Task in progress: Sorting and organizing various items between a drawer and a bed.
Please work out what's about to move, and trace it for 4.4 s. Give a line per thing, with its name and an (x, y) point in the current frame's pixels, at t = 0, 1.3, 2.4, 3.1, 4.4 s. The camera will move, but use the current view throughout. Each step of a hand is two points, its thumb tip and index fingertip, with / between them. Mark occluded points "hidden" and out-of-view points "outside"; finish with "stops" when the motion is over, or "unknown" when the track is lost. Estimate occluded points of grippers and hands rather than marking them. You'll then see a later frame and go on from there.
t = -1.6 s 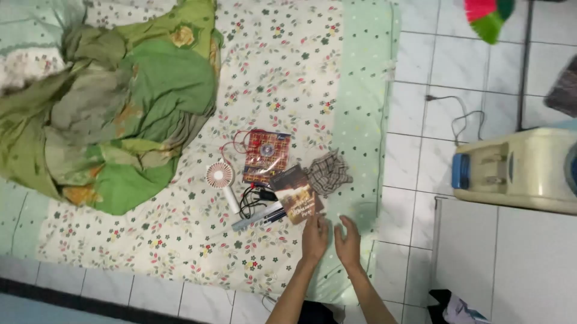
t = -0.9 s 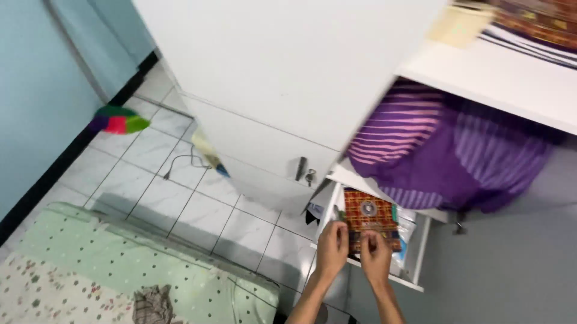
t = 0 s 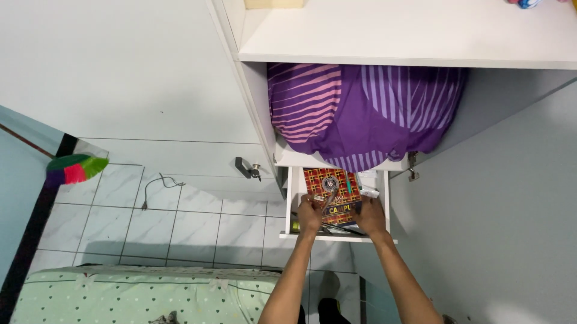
silver and black pen: (329, 200) (335, 215) (335, 218) (340, 216) (265, 251)
left hand: (318, 202)/(314, 199) (323, 213)/(325, 210) (325, 215)/(325, 210) (324, 208)/(326, 217) (249, 259)/(260, 251)
right hand: (349, 208)/(360, 195) (337, 219)/(339, 213) (339, 219)/(341, 212) (355, 210)/(351, 213) (284, 242)/(281, 245)

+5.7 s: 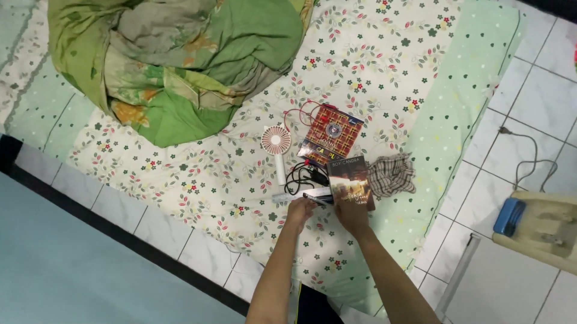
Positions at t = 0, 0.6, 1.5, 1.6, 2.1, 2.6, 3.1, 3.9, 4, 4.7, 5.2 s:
left hand: (309, 199)/(313, 198) (332, 207)/(332, 204) outside outside outside outside outside outside outside outside outside
right hand: (337, 204)/(339, 207) (345, 218)/(343, 216) outside outside outside outside outside outside outside outside outside

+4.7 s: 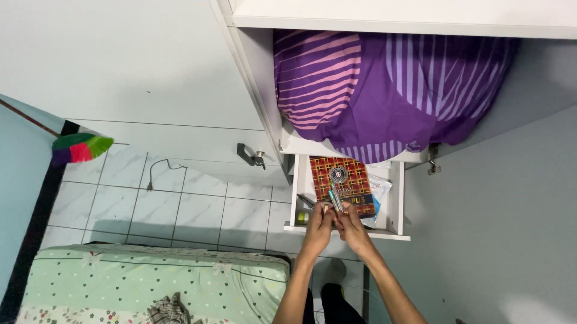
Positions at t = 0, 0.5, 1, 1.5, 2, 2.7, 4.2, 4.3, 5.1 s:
bunch of green and white pens: (335, 200) (327, 201) (324, 202) (268, 226) outside outside outside stops
left hand: (330, 211)/(334, 208) (324, 199)/(330, 200) (323, 197)/(328, 200) (266, 220)/(276, 217) (171, 321)/(177, 308) outside (222, 259)/(226, 251) (250, 241)/(251, 234) (335, 214)/(337, 209)
right hand: (341, 211)/(334, 210) (338, 215)/(330, 218) (335, 219)/(329, 224) (285, 233)/(280, 243) (186, 319)/(179, 319) outside (248, 245)/(249, 233) (276, 230)/(273, 220) (359, 223)/(361, 211)

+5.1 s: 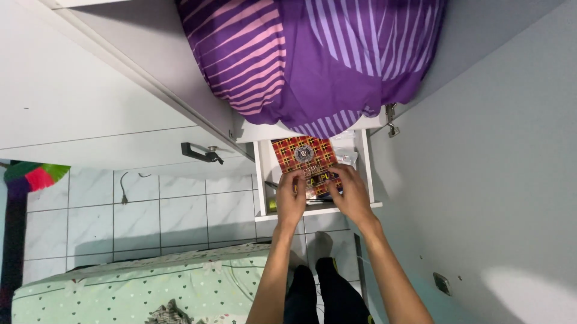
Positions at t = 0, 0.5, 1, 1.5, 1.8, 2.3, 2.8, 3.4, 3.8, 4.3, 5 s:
bunch of dark pens: (272, 185) (272, 185) (287, 187) (301, 189) (313, 176) (322, 181) (326, 188) (309, 182) (308, 181) (309, 187) (307, 179)
left hand: (302, 178)/(303, 173) (298, 179)/(299, 174) (300, 185)/(292, 175) (295, 191)/(292, 183) (302, 185)/(304, 184) (313, 199)/(312, 198) (312, 194)/(311, 192) (302, 190)/(302, 187) (301, 178)/(299, 177) (300, 181)/(298, 177) (309, 188)/(306, 174)
right hand: (328, 182)/(329, 170) (320, 180)/(321, 168) (318, 177)/(324, 161) (306, 194)/(305, 191) (328, 164)/(322, 164) (337, 166)/(324, 171) (337, 161)/(331, 179) (311, 171)/(312, 179) (306, 176)/(318, 171) (311, 179)/(321, 184) (309, 166)/(310, 172)

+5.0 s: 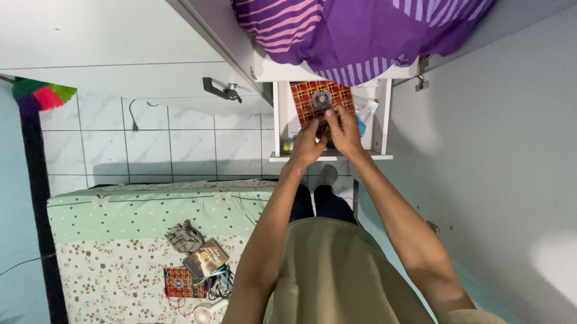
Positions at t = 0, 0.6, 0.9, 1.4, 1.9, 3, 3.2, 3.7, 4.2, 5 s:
bunch of dark pens: (325, 124) (342, 133) (342, 130) (334, 123) (325, 125) (204, 208) (192, 251) (212, 283) (220, 268) (218, 280)
left hand: (324, 133)/(323, 118) (320, 125)/(336, 129) (318, 123)/(330, 123) (316, 127)/(325, 119) (324, 125)/(324, 116) (201, 198)/(208, 192) (192, 243)/(195, 242) (222, 283)/(224, 278) (223, 275)/(224, 271) (204, 278)/(206, 272)
right hand: (329, 111)/(328, 117) (365, 116)/(369, 120) (376, 101)/(366, 109) (342, 101)/(340, 109) (318, 113)/(311, 106) (218, 210)/(215, 206) (207, 235)/(203, 234) (208, 273)/(206, 272) (226, 258)/(225, 252) (213, 260)/(208, 260)

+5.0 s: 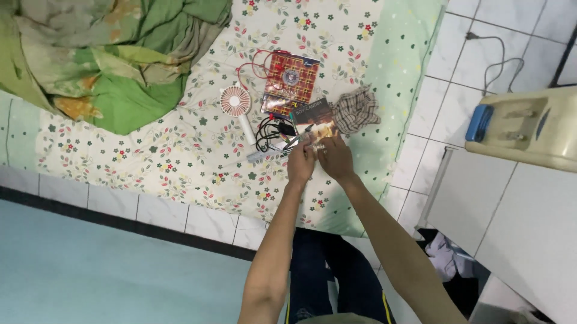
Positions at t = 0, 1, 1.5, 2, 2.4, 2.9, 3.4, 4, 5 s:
red plaid notebook: outside outside outside outside outside outside (442, 226) (300, 162) (275, 107)
left hand: (309, 146)/(310, 141) outside outside outside outside outside/(522, 318) (421, 211)/(414, 190) (282, 169)/(275, 159) (320, 146)/(317, 134)
right hand: (321, 151)/(321, 143) outside outside outside outside outside (446, 224)/(452, 218) (317, 157)/(322, 149) (329, 153)/(335, 135)

